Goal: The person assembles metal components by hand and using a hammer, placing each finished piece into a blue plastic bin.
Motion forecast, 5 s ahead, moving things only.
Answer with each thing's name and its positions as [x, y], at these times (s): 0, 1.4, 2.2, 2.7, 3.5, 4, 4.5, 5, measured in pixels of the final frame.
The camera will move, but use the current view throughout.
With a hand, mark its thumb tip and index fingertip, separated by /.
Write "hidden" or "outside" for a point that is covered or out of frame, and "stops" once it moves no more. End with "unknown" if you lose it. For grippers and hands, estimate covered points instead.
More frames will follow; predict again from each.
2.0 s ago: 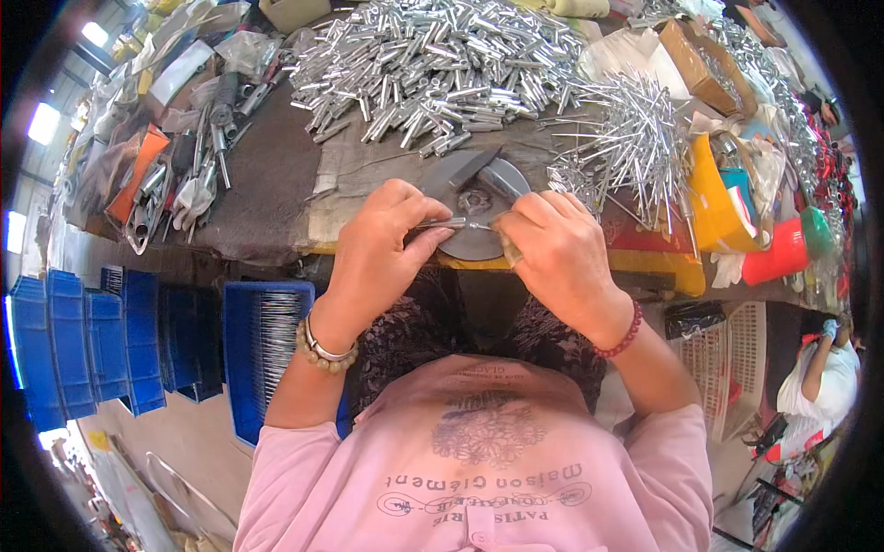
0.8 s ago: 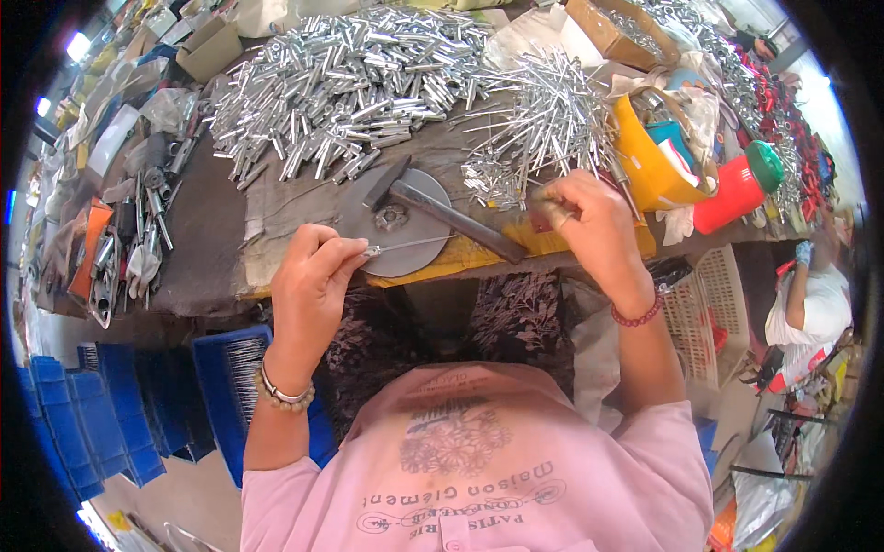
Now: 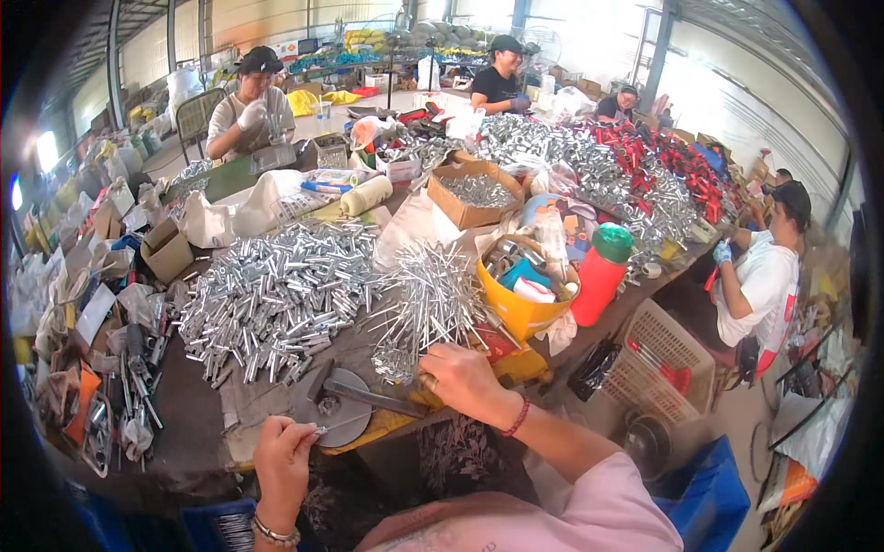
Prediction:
short silver metal sleeve: [316, 431] [320, 425] [323, 425] [325, 425] [325, 429] [324, 433] [272, 467] hidden
thin silver metal rod: [347, 421] hidden hidden [355, 413] [346, 426] [355, 457] [309, 498] hidden
left hand: [312, 438]/[308, 430] [317, 436]/[314, 429] [318, 435]/[315, 427] [319, 432]/[314, 422] [318, 437]/[315, 424] [324, 453]/[299, 427] [285, 482]/[259, 464] outside
right hand: [426, 378]/[428, 373] [326, 417]/[294, 396] [335, 427]/[298, 410] [389, 401]/[356, 379] [369, 428]/[354, 420] [369, 477]/[363, 467] [361, 483]/[344, 463] [368, 475]/[357, 465]

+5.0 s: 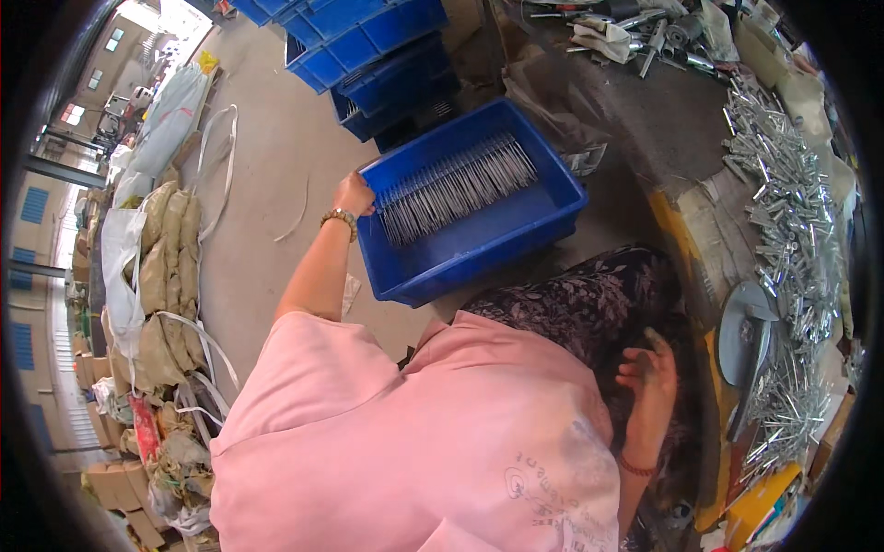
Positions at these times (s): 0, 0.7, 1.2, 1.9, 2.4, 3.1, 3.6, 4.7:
short silver metal sleeve: hidden hidden hidden hidden hidden [734, 327] [717, 319] [717, 326]
left hand: [366, 192]/[364, 183] [372, 205]/[368, 211] [420, 117]/[414, 122] [742, 260]/[746, 252] [730, 226]/[725, 224] [727, 330]/[738, 326] [709, 321]/[723, 312] [710, 323]/[721, 315]
right hand: [643, 352]/[647, 333] [640, 349]/[639, 334] [646, 359]/[644, 343] [646, 404]/[658, 378] [735, 440]/[749, 430] [740, 429]/[755, 421] [744, 378]/[761, 376] [728, 383]/[732, 380]

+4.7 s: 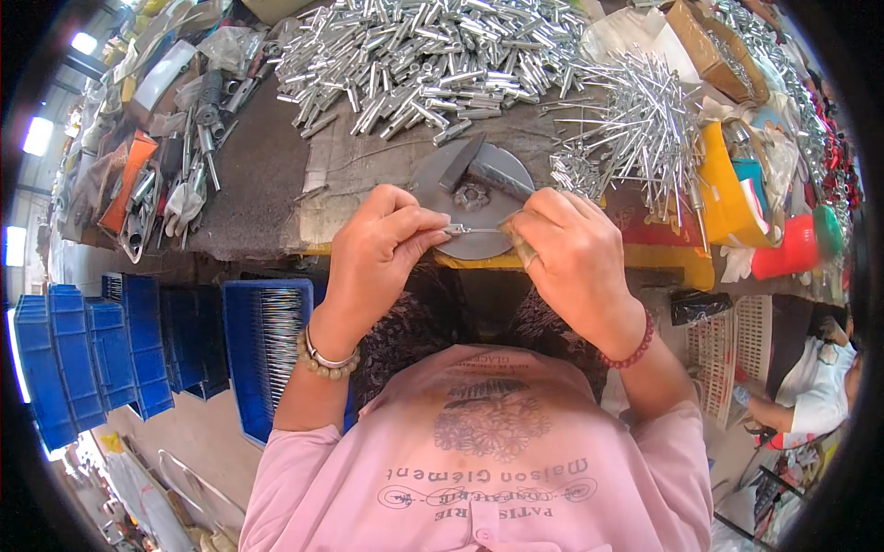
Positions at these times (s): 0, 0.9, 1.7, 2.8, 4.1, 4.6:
thin silver metal rod: [486, 230] [493, 232] [487, 231] [473, 237] [484, 250] [465, 284]
left hand: [441, 238]/[438, 221] [430, 237]/[437, 221] [438, 237]/[439, 221] [419, 244]/[422, 234] [437, 234]/[442, 215] [437, 261]/[419, 215]
right hand: [524, 236]/[520, 233] [606, 219]/[614, 210] [500, 216]/[483, 165] [514, 223]/[502, 201] [515, 270]/[516, 254] [478, 319]/[475, 298]

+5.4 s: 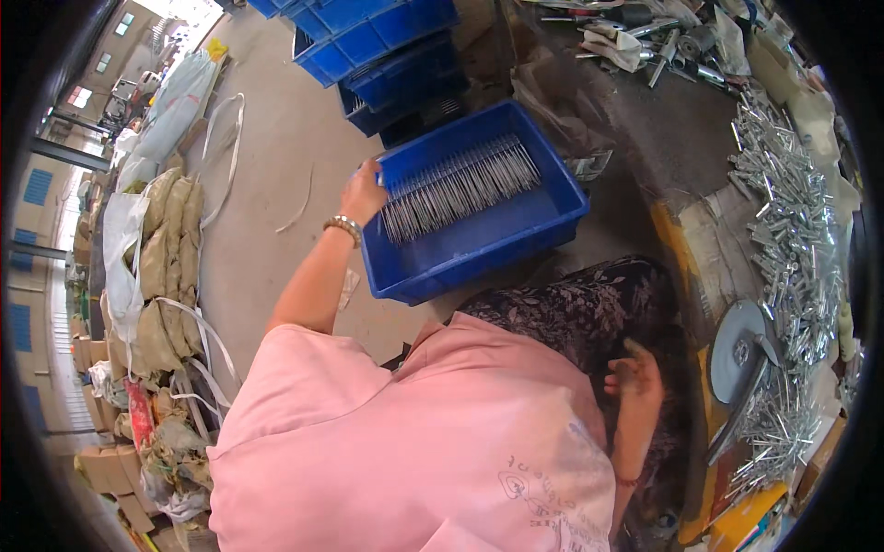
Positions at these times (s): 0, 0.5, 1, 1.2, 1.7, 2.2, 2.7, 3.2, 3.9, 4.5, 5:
left hand: [379, 187]/[378, 168] [499, 162]/[492, 146] [512, 141]/[503, 131] [486, 138]/[476, 129] [673, 133]/[675, 130] [737, 245]/[758, 233] [719, 337]/[735, 326] [709, 327]/[723, 327] [706, 328]/[718, 324] stops
right hand: [620, 362]/[625, 344] [615, 372]/[616, 354] [619, 375]/[620, 359] [618, 370]/[619, 352] [605, 364]/[612, 343] [677, 441]/[696, 428] [740, 459]/[744, 457] [720, 406]/[723, 398] [719, 391]/[720, 386] [733, 406]/[735, 400] [727, 443]/[734, 438]

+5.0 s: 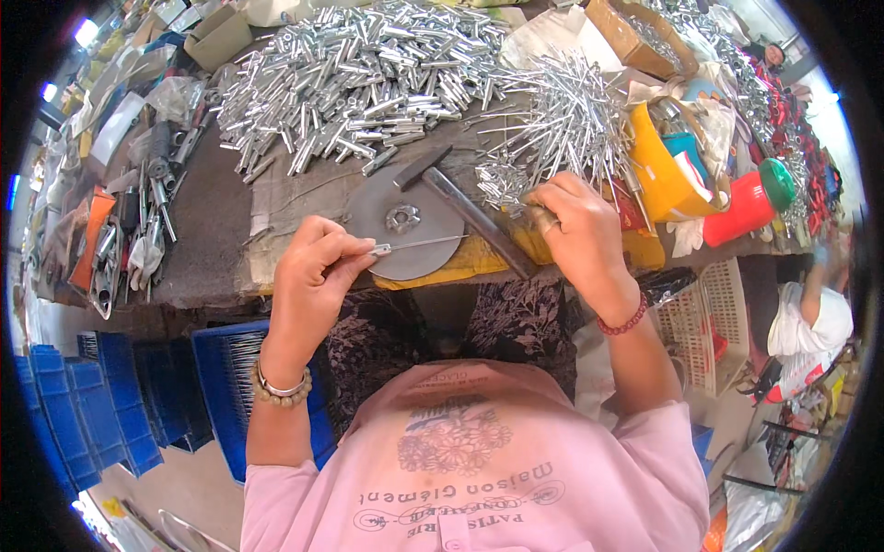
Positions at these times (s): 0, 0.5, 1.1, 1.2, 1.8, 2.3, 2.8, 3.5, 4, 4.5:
thin silver metal rod: [427, 241] [425, 241] [428, 242] [428, 241] [428, 241] [428, 239] [405, 242] hidden hidden [434, 240]
right hand: [540, 211]/[534, 202] [556, 215]/[553, 201] [557, 204]/[555, 190] [556, 202]/[554, 189] [537, 212]/[536, 202] [465, 218]/[447, 204] [408, 228]/[369, 187] [407, 233]/[371, 186] [408, 244]/[377, 210] [488, 248]/[461, 205]

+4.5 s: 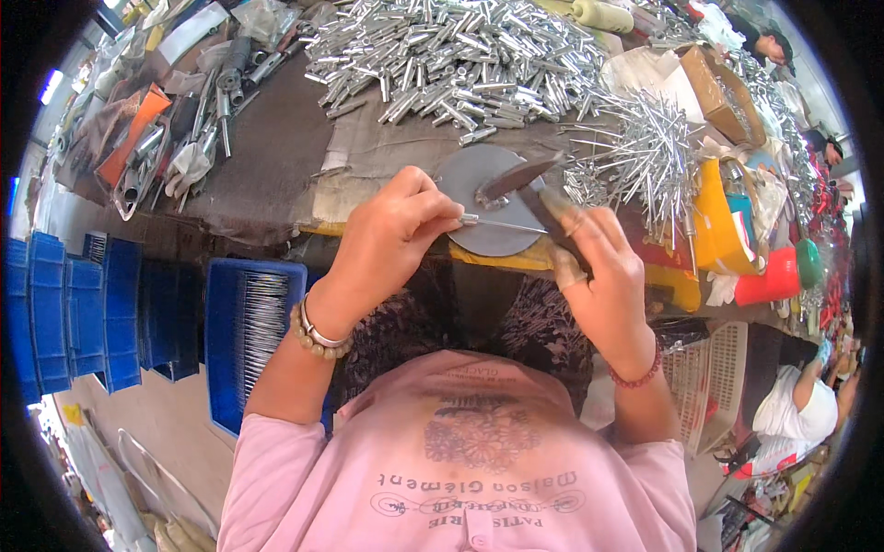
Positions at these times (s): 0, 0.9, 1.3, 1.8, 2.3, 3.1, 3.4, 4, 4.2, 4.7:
hammer with dark handle: [539, 207] [535, 214] [525, 214] [557, 213] [555, 207] [535, 200] [549, 205] stops
short silver metal sleeve: [467, 219] [462, 218] [461, 219] [461, 217] [463, 220] [461, 220] [454, 234] [444, 236] [409, 230] [257, 300]
thin silver metal rod: [512, 226] [504, 223] [498, 222] [510, 217] [511, 219] [505, 222] [483, 263] [458, 292] [429, 298] [287, 313]
left hand: [447, 224]/[452, 211] [445, 226]/[448, 212] [445, 227]/[448, 213] [448, 226]/[446, 212] [448, 227]/[453, 214] [435, 226]/[456, 214] [435, 232]/[449, 214] [441, 262]/[420, 219] [409, 260]/[387, 220] [264, 301]/[255, 297]
right hand: [564, 248]/[557, 200] [557, 267]/[546, 218] [543, 267]/[525, 219] [571, 264]/[558, 216] [563, 258]/[561, 206] [554, 238]/[549, 199] [505, 288]/[509, 265] [457, 332]/[460, 310] [477, 318]/[471, 295] [511, 255]/[506, 236]

